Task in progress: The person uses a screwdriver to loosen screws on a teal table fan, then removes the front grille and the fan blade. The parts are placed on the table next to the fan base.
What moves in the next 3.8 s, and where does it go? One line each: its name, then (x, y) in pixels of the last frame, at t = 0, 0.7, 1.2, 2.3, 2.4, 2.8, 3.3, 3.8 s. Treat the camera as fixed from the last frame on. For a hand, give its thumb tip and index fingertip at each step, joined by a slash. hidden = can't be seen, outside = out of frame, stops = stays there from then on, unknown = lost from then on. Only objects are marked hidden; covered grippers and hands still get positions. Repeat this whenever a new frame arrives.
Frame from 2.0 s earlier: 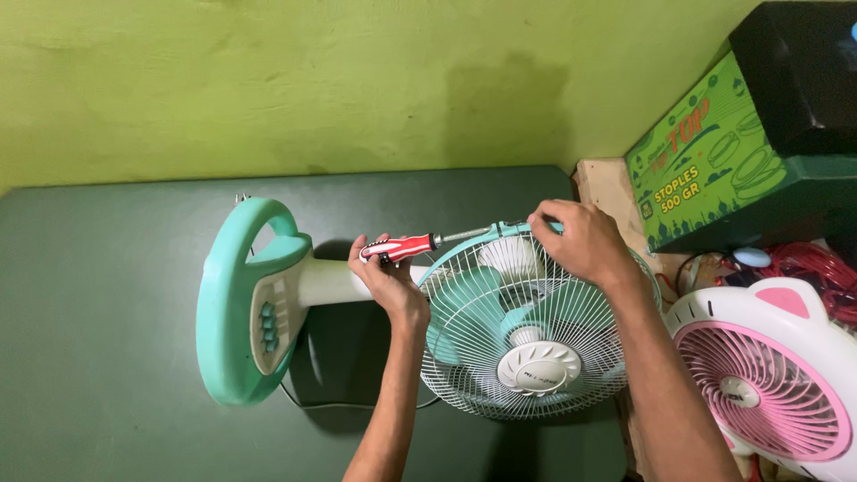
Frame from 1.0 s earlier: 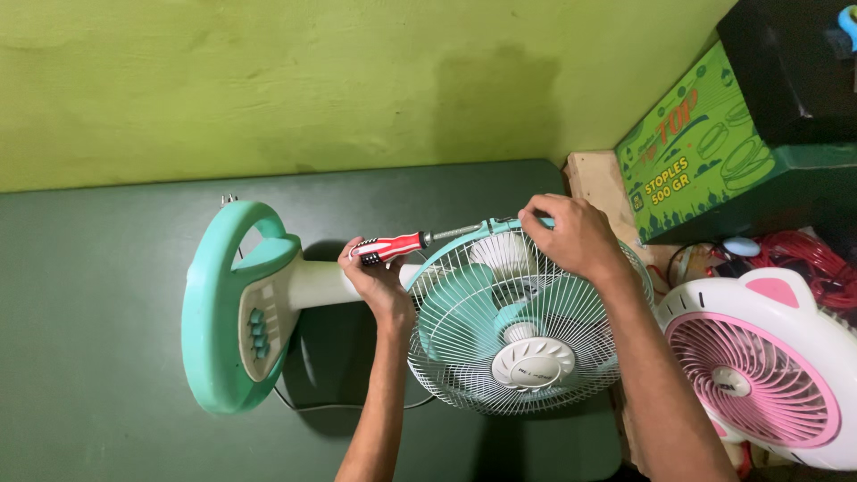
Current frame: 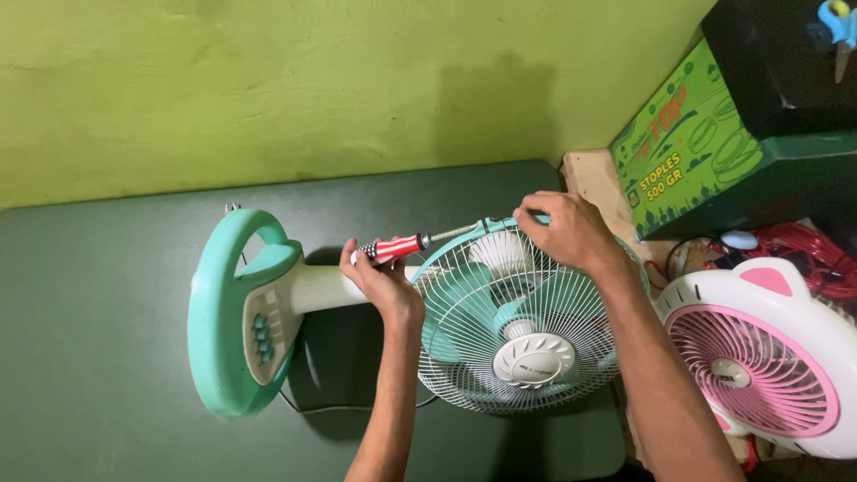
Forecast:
teal and white table fan: (430, 304) (429, 304) (433, 304) (442, 306) (441, 305) (427, 308) (412, 308) (412, 310)

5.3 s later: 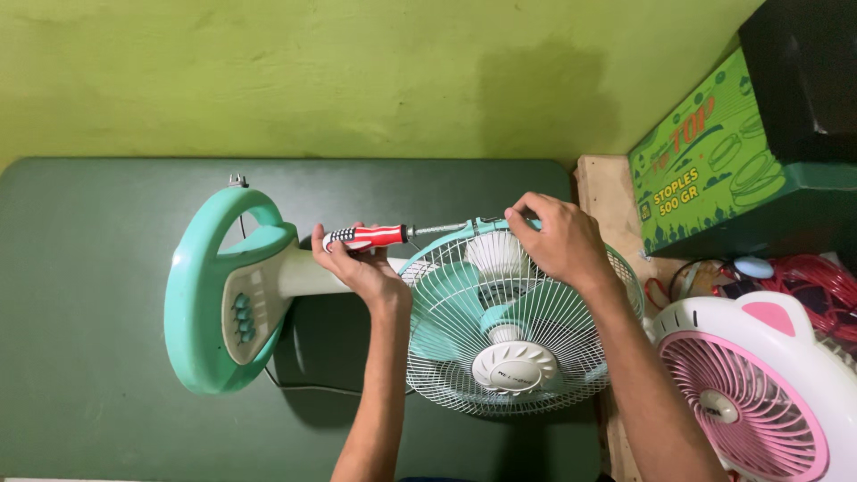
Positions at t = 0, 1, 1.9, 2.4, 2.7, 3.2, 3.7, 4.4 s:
left hand: (333, 243)/(321, 227) (345, 246)/(329, 235) (336, 243)/(327, 230) (341, 244)/(326, 232) (343, 248)/(327, 231) (341, 250)/(325, 232) (349, 243)/(319, 234) (341, 253)/(334, 240)

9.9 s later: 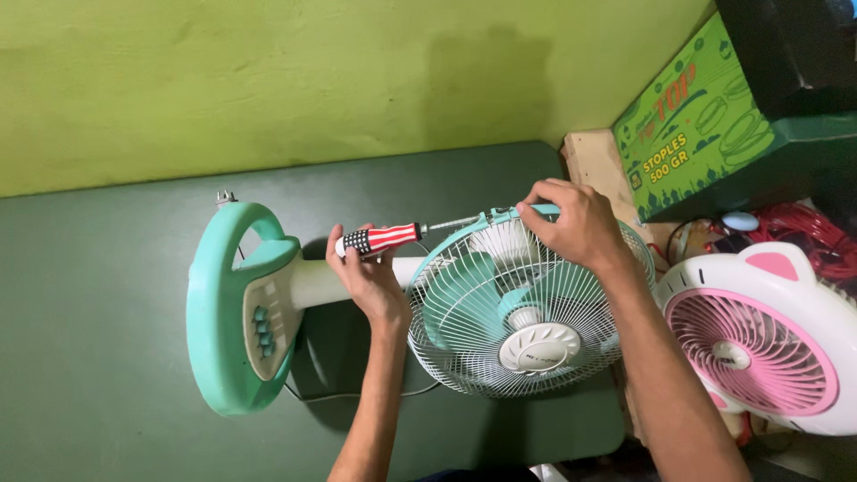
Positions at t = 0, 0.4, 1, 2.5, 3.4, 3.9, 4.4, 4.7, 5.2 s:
teal and white table fan: (423, 295) (410, 293) (411, 292) (413, 298) (439, 297) (447, 287) (444, 294) (433, 301) (420, 301)
right hand: (522, 207)/(532, 206) (512, 205)/(522, 202) (513, 208)/(526, 205) (519, 208)/(530, 206) (518, 213)/(532, 206) (526, 208)/(543, 203) (528, 211)/(538, 198) (516, 215)/(526, 203) (505, 218)/(517, 206)

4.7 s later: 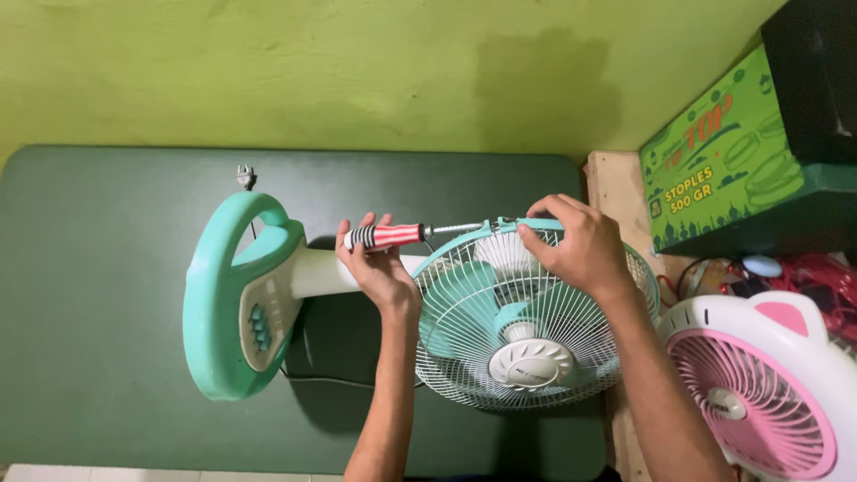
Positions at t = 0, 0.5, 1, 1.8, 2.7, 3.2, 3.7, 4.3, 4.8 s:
teal and white table fan: (427, 300) (414, 298) stops
left hand: (353, 241)/(346, 224) (347, 243)/(339, 225) (348, 240)/(331, 223) (350, 239)/(331, 218) (345, 244)/(333, 224) (351, 236)/(329, 215) (350, 230)/(329, 213) (352, 231)/(326, 218) (352, 235)/(327, 222)

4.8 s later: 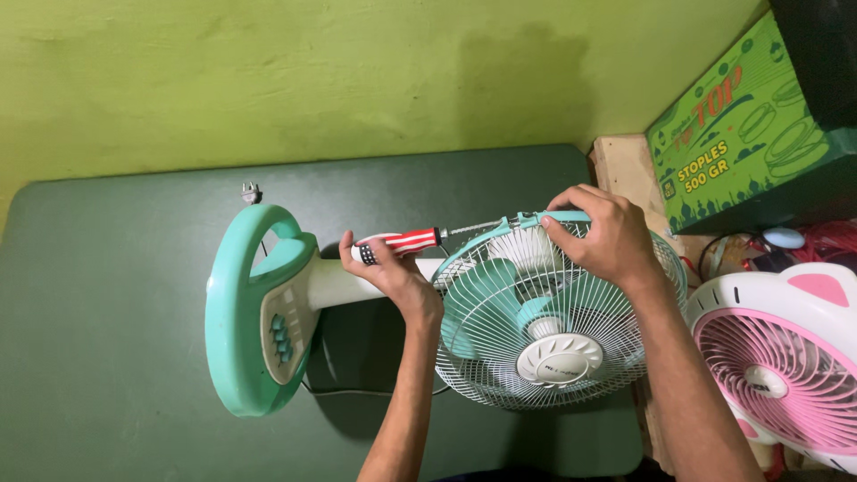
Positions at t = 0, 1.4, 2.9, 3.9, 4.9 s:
screwdriver with stars-and-stripes handle: (422, 240) (424, 239) outside (7, 370) (9, 356)
teal and white table fan: (449, 301) (437, 297) (427, 264) stops
left hand: (377, 243)/(348, 232) (385, 245)/(351, 229) outside outside outside/(0, 359)
right hand: (546, 220)/(555, 211) (553, 224)/(564, 219) (42, 470)/(55, 470) (25, 371)/(35, 367) (18, 362)/(50, 353)

